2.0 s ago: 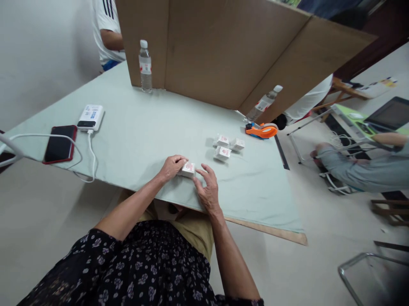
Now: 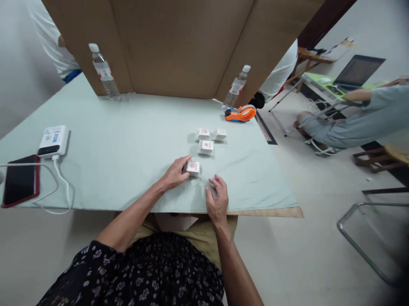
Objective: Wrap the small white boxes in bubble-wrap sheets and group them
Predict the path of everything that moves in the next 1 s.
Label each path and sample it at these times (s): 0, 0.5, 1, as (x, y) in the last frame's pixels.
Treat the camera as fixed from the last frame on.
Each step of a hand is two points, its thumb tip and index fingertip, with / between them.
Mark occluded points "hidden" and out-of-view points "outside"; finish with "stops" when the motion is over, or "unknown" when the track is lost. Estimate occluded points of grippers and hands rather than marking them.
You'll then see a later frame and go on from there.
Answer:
left hand: (187, 174)/(192, 156) (141, 181)/(143, 169) (140, 180)/(143, 173)

